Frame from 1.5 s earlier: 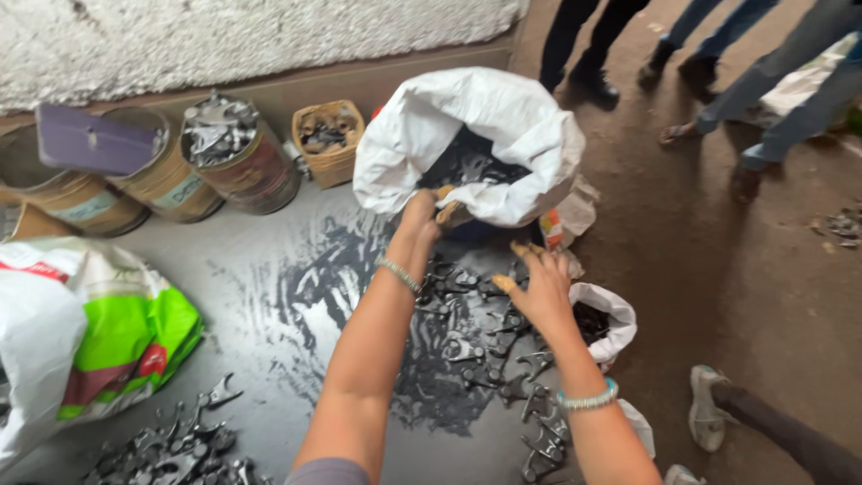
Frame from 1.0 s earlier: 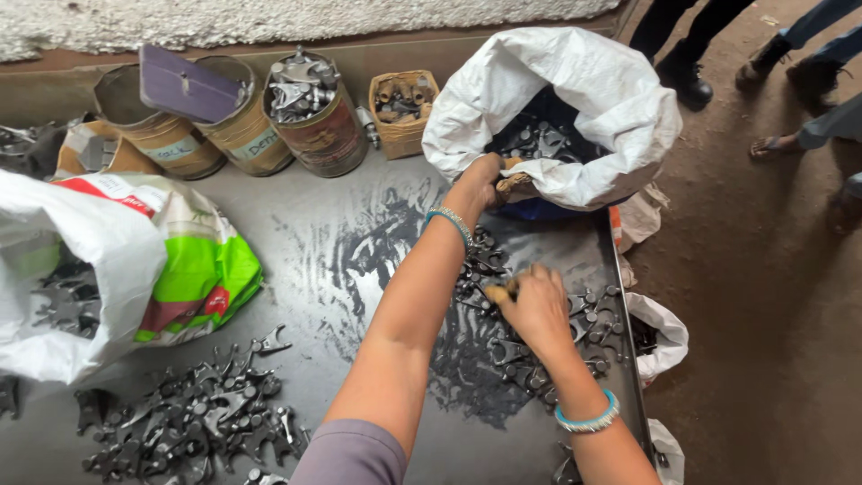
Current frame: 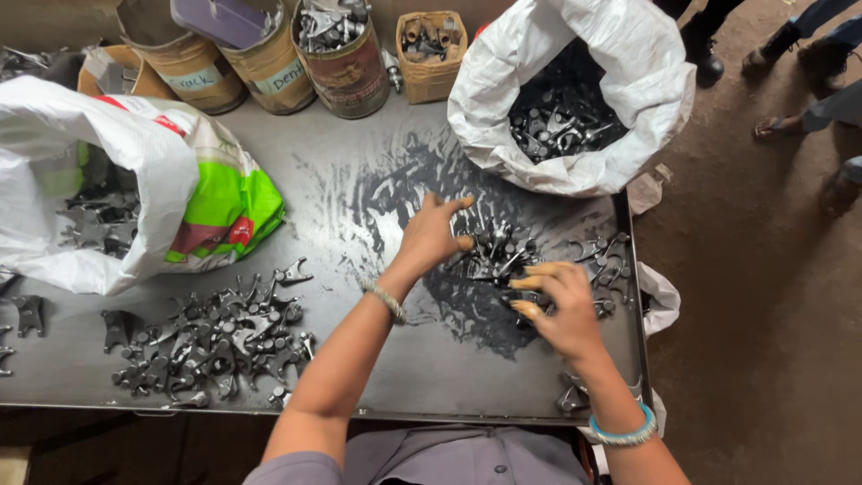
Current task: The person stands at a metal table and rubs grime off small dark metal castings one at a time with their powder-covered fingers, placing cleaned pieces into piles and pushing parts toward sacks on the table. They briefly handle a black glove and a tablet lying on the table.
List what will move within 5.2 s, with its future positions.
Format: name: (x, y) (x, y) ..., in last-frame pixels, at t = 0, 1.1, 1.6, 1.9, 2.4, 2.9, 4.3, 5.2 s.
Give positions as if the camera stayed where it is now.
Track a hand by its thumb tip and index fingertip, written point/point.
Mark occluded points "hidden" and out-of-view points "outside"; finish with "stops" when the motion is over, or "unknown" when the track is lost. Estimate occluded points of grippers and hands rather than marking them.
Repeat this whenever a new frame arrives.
dark forked metal casting: hidden (494, 303) (474, 317) (488, 319) (531, 321) (473, 328) hidden hidden
dark forked metal casting: hidden hidden hidden hidden hidden hidden (472, 319) (513, 326)
left hand: (472, 244)/(470, 199) (484, 312)/(484, 297) (458, 306)/(464, 300) (468, 310)/(474, 303) (461, 304)/(474, 302) (465, 288)/(493, 308) (443, 288)/(454, 281) (474, 311)/(486, 316)
right hand: (515, 303)/(520, 281) (506, 323)/(513, 299) (479, 349)/(505, 315) (490, 334)/(504, 310) (552, 314)/(526, 315) (539, 300)/(546, 276) (488, 338)/(486, 315) (514, 336)/(516, 339)

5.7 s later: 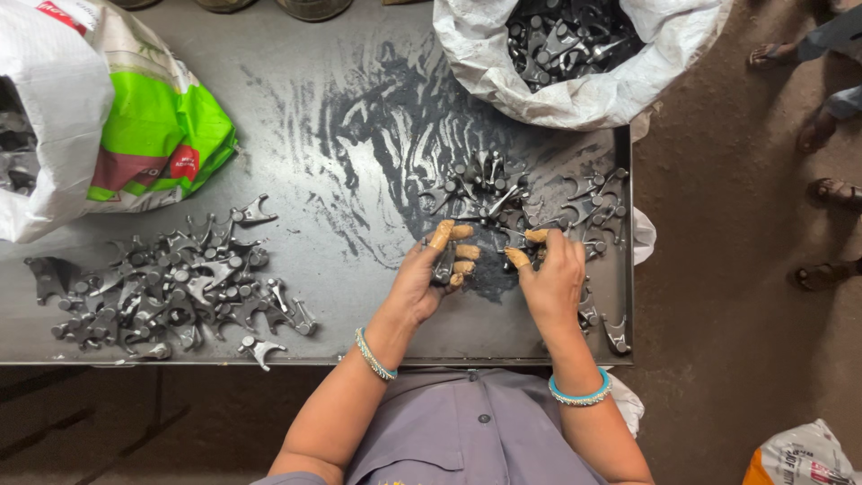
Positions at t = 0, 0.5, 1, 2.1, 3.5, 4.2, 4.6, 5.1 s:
dark forked metal casting: (515, 240) (488, 250) (488, 265) (478, 285) hidden hidden hidden hidden
dark forked metal casting: hidden hidden hidden hidden hidden (485, 269) (450, 280) hidden
left hand: (443, 232)/(464, 233) (443, 245)/(445, 238) (449, 270)/(448, 251) (450, 256)/(449, 238) (548, 4)/(579, 7) (462, 276)/(466, 271) (445, 246)/(460, 256) (469, 196)/(445, 171)
right hand: (512, 253)/(535, 237) (489, 270)/(505, 243) (479, 278)/(499, 256) (507, 299)/(497, 273) (499, 280)/(497, 256) (509, 280)/(511, 261) (481, 268)/(488, 245) (492, 242)/(504, 227)

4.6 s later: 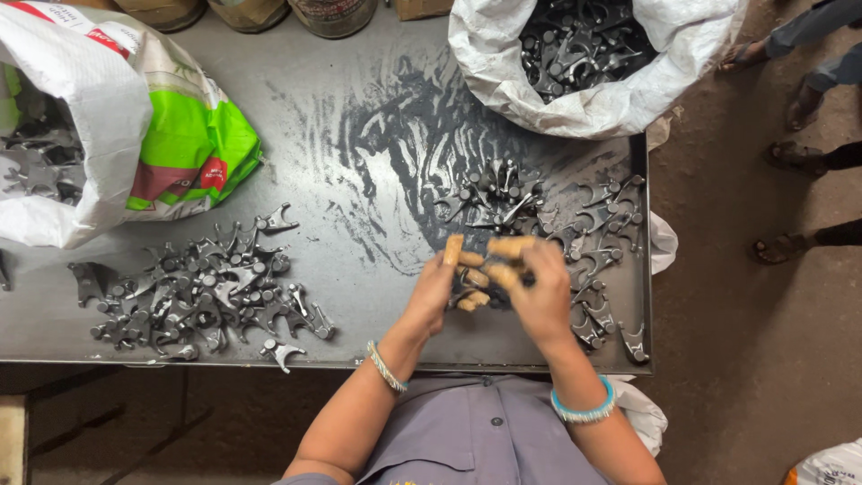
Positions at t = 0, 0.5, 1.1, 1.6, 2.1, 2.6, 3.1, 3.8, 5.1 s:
dark forked metal casting: hidden (515, 246) (526, 272) (443, 294) (434, 284) (458, 295) (413, 278) (426, 286) (447, 268)
dark forked metal casting: hidden hidden hidden (494, 254) (507, 269) (472, 274) (417, 260) (430, 270) hidden
dark forked metal casting: hidden hidden hidden hidden hidden hidden (491, 251) (508, 279) (462, 243)
left hand: (461, 249)/(476, 260) (484, 201)/(461, 177) (465, 268)/(470, 252) (449, 250)/(468, 257) (442, 245)/(457, 241) (463, 237)/(496, 250) (411, 223)/(434, 224) (431, 233)/(450, 230) (453, 209)/(477, 226)
right hand: (496, 271)/(502, 248) (507, 246)/(518, 231) (553, 266)/(529, 268) (495, 268)/(496, 240) (520, 259)/(516, 250) (499, 276)/(505, 264) (484, 266)/(490, 237) (502, 287)/(508, 257) (519, 265)/(490, 236)

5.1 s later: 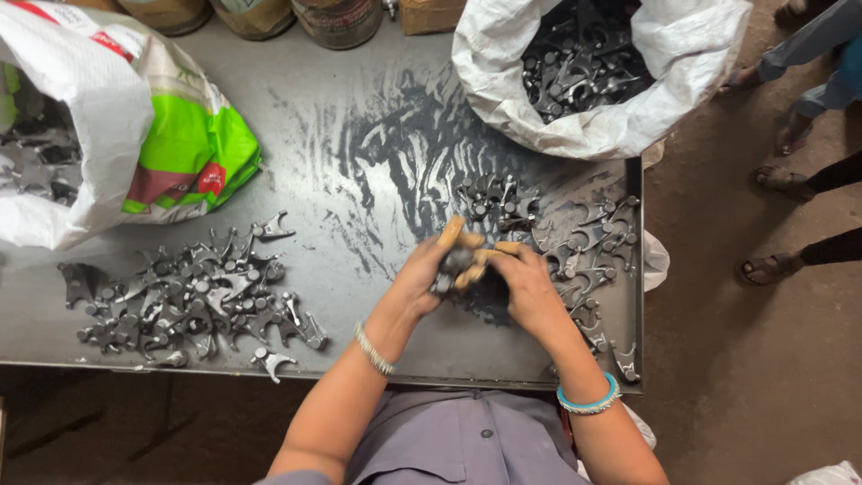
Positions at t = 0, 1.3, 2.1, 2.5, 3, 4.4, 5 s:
dark forked metal casting: hidden hidden (516, 248) (522, 278) (467, 289) hidden hidden
dark forked metal casting: hidden hidden hidden hidden hidden (509, 292) (441, 293)
left hand: (452, 224)/(474, 242) (471, 270)/(475, 272) (482, 199)/(470, 180) (475, 248)/(464, 228) (457, 254)/(489, 261) (485, 277)/(496, 274) (425, 283)/(434, 288)
right hand: (515, 283)/(487, 253) (512, 280)/(506, 271) (514, 261)/(524, 236) (533, 288)/(548, 264) (502, 271)/(507, 246) (523, 315)/(533, 278) (484, 278)/(484, 243)

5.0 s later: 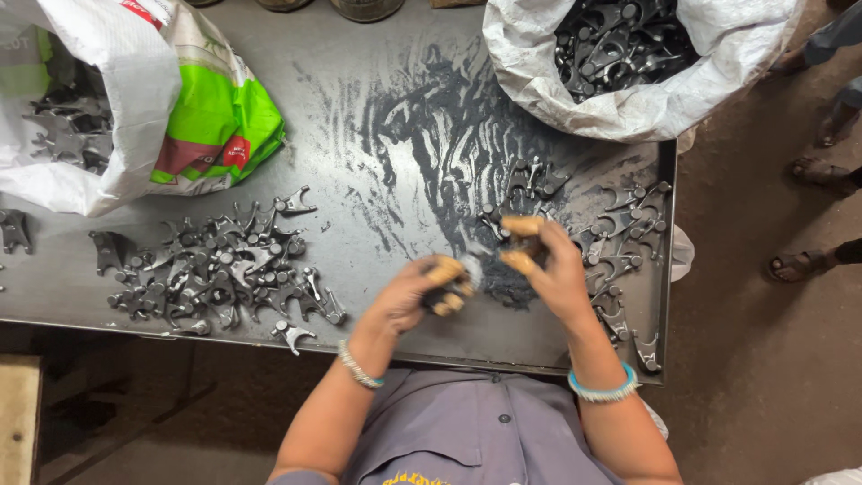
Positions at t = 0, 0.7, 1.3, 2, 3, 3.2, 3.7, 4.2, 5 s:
dark forked metal casting: (462, 275) (367, 255) (500, 289) hidden hidden hidden hidden hidden hidden
dark forked metal casting: (525, 245) (524, 240) (519, 258) (512, 126) hidden hidden hidden hidden hidden
dark forked metal casting: hidden hidden hidden hidden (514, 257) (512, 257) (435, 255) hidden hidden
dark forked metal casting: hidden hidden hidden hidden (488, 227) (488, 227) (484, 230) (512, 258) hidden
left hand: (447, 264)/(455, 270) (340, 226)/(354, 223) (502, 260)/(513, 263) (511, 76)/(528, 90) (488, 252)/(492, 252) (486, 248)/(491, 252) (449, 220)/(459, 221) (490, 249)/(492, 247) (513, 189)/(506, 161)
right hand: (506, 261)/(508, 225) (538, 257)/(552, 227) (543, 258)/(534, 250) (480, 226)/(482, 203) (529, 260)/(527, 246) (521, 265)/(523, 248) (499, 240)/(503, 218) (539, 250)/(518, 244) (528, 202)/(548, 177)

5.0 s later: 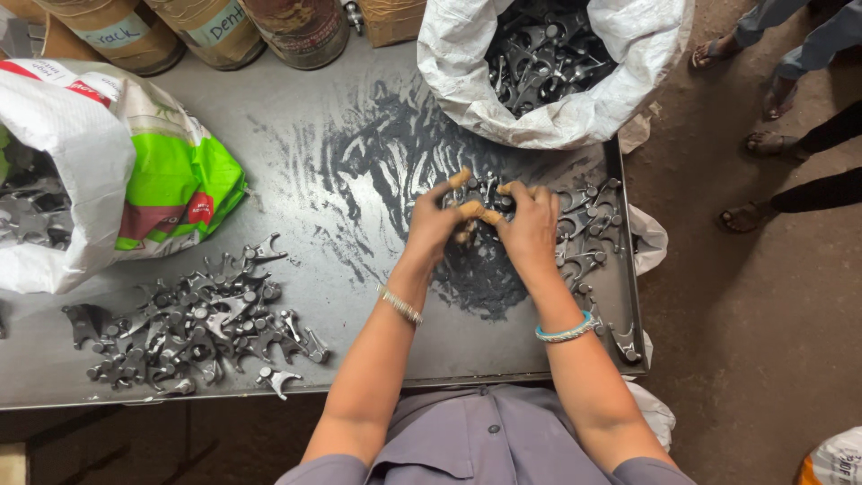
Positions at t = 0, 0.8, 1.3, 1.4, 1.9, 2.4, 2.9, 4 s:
dark forked metal casting: hidden (504, 255) (502, 282) (496, 282) (480, 282) (721, 378) hidden hidden
left hand: (475, 205)/(466, 180) (478, 263)/(482, 246) (477, 284)/(481, 285) (474, 279)/(481, 279) (469, 285)/(471, 278) (478, 256)/(452, 232) (478, 256)/(458, 234) (437, 258)/(450, 255)
right hand: (491, 216)/(506, 190) (530, 262)/(523, 244) (514, 263)/(512, 262) (511, 265)/(511, 265) (491, 281)/(494, 274) (736, 363)/(749, 369) (735, 420)/(746, 438) (521, 262)/(511, 249)

